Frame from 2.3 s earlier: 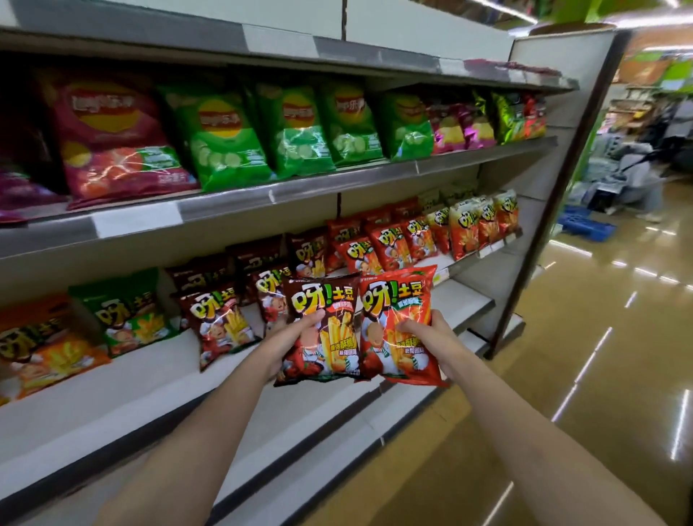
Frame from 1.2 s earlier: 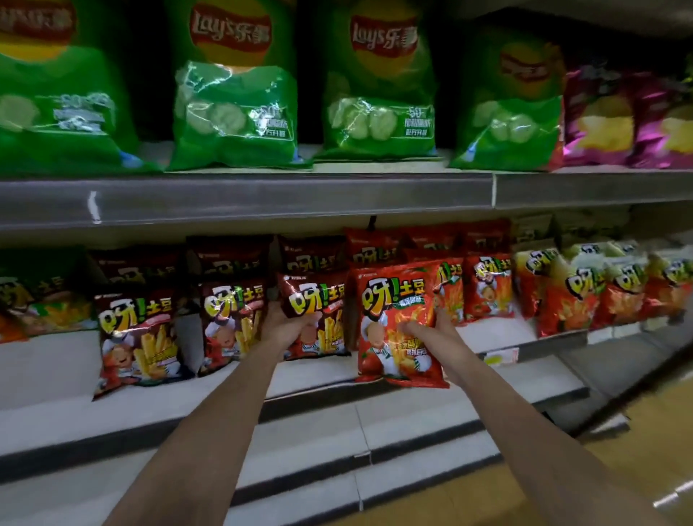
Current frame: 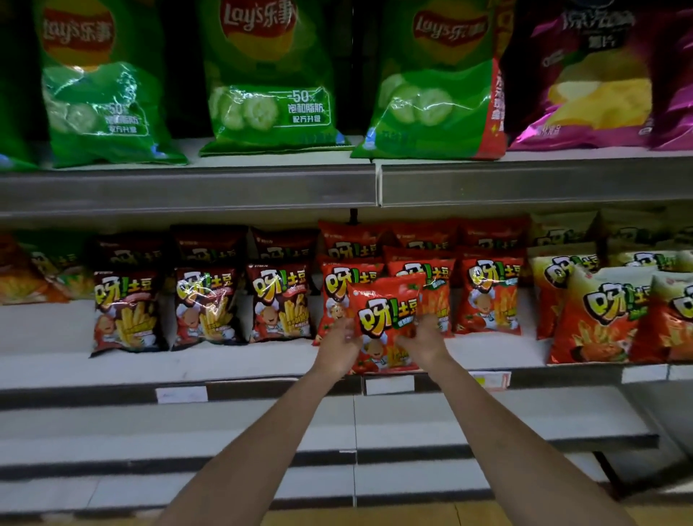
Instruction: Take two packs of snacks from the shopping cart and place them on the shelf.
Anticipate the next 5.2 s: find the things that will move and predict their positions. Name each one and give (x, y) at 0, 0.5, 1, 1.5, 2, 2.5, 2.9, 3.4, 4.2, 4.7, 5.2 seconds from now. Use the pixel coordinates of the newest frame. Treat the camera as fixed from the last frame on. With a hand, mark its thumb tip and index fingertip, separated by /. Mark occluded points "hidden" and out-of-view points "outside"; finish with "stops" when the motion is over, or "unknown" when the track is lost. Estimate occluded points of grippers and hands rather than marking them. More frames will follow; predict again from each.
left hand: (360, 338)/(365, 326) (300, 330)/(307, 323) outside outside unknown
right hand: (390, 336)/(405, 318) (357, 314)/(365, 305) (81, 361)/(76, 374) outside outside outside outside outside outside outside outside

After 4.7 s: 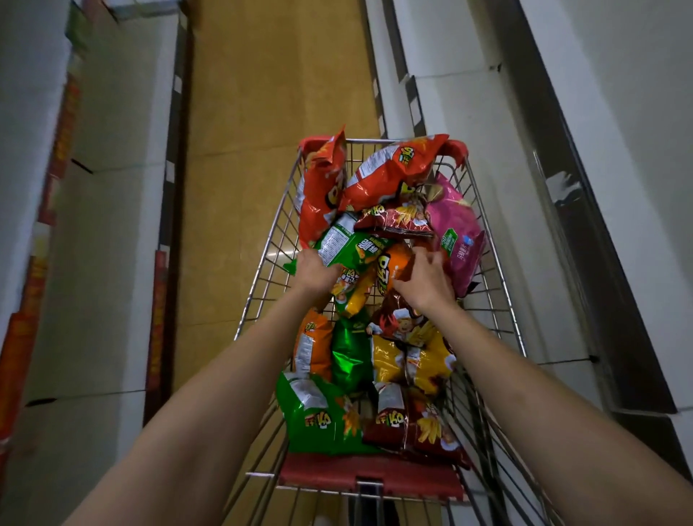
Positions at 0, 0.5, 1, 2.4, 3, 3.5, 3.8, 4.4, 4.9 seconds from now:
green potato snack pack: (344, 256) (353, 267) (362, 268) (331, 279) (338, 323) (327, 311) (327, 269) (221, 313) hidden
dark brown potato snack pack: (398, 318) (397, 315) (387, 330) (396, 314) (401, 329) (395, 303) (402, 259) (396, 289) hidden
left hand: (341, 264)/(317, 249) (364, 272)/(321, 260) (366, 306)/(330, 277) (314, 260)/(319, 246) (371, 310)/(332, 292) (339, 316)/(316, 287) (322, 273)/(320, 263) (98, 417)/(191, 278) unknown
right hand: (394, 279)/(413, 250) (395, 294)/(404, 287) (388, 294)/(397, 298) (406, 303)/(411, 275) (401, 329)/(425, 316) (383, 295)/(411, 288) (363, 281)/(430, 257) (308, 321)/(381, 294) unknown

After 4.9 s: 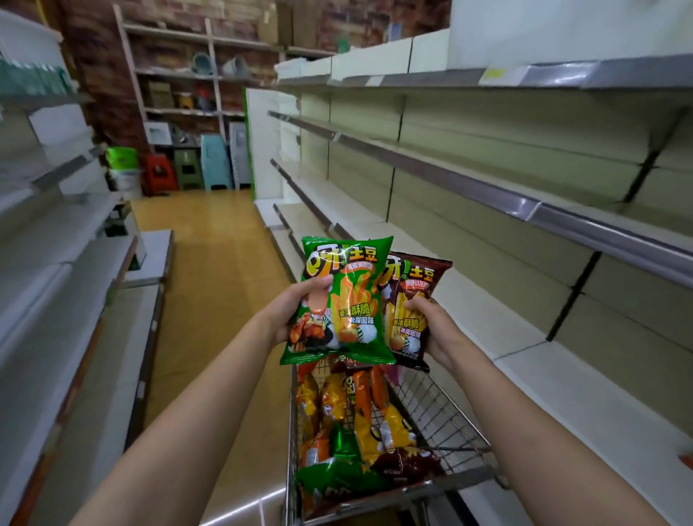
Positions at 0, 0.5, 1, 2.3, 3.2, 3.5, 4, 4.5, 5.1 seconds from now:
green potato snack pack: (341, 300) (377, 313) (493, 358) hidden hidden hidden hidden hidden hidden
dark brown potato snack pack: (409, 309) (479, 344) outside hidden hidden hidden hidden hidden hidden
left hand: (337, 286)/(343, 298) (371, 300)/(379, 315) (510, 338)/(494, 347) unknown
right hand: (398, 306)/(397, 303) (447, 329)/(470, 317) (639, 420)/(664, 391) unknown

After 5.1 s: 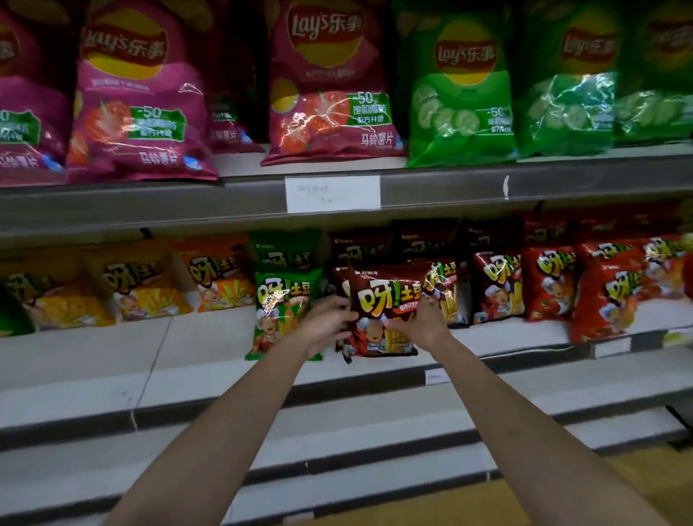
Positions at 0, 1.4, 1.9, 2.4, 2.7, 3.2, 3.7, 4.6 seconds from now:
dark brown potato snack pack: (381, 311) (352, 339) hidden hidden hidden hidden hidden hidden
left hand: (357, 319)/(357, 307) outside unknown
right hand: (380, 320)/(409, 300) outside outside unknown

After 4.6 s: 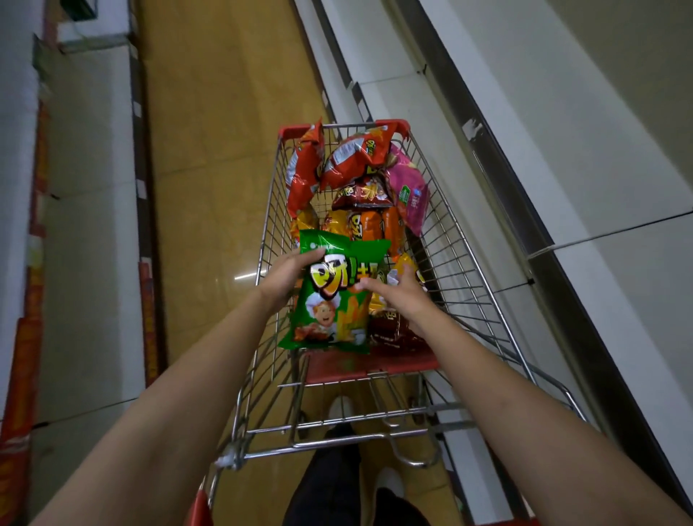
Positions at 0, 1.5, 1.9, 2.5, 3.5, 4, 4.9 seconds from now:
green potato snack pack: (335, 291) (318, 289) (353, 312) (448, 434) outside outside hidden
dark brown potato snack pack: (395, 330) (390, 318) (417, 313) (521, 356) outside outside hidden
left hand: (327, 254)/(329, 262) (324, 289)/(322, 291) (342, 311)/(349, 298) (412, 404)/(432, 359) unknown
right hand: (359, 274)/(399, 259) (418, 306)/(417, 310) (444, 266)/(444, 270) (538, 371)/(545, 262) unknown

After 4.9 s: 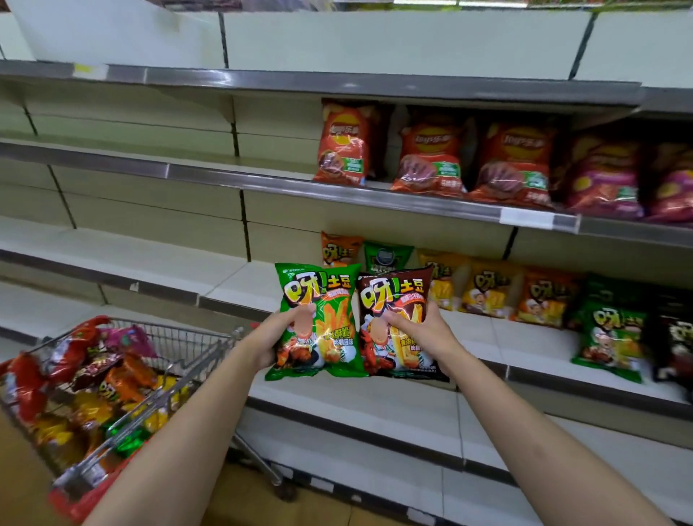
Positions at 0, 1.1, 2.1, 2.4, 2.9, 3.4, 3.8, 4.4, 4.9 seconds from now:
green potato snack pack: (317, 321) (578, 374) (607, 338) (614, 346) (623, 345) stops
dark brown potato snack pack: (398, 323) outside outside outside outside outside outside outside outside
left hand: (317, 310)/(316, 320) (588, 359)/(567, 363) (614, 343)/(588, 331) (618, 356)/(587, 342) (616, 305)/(577, 291) outside outside outside outside
right hand: (381, 314)/(409, 298) (676, 401)/outside outside outside outside outside outside outside outside

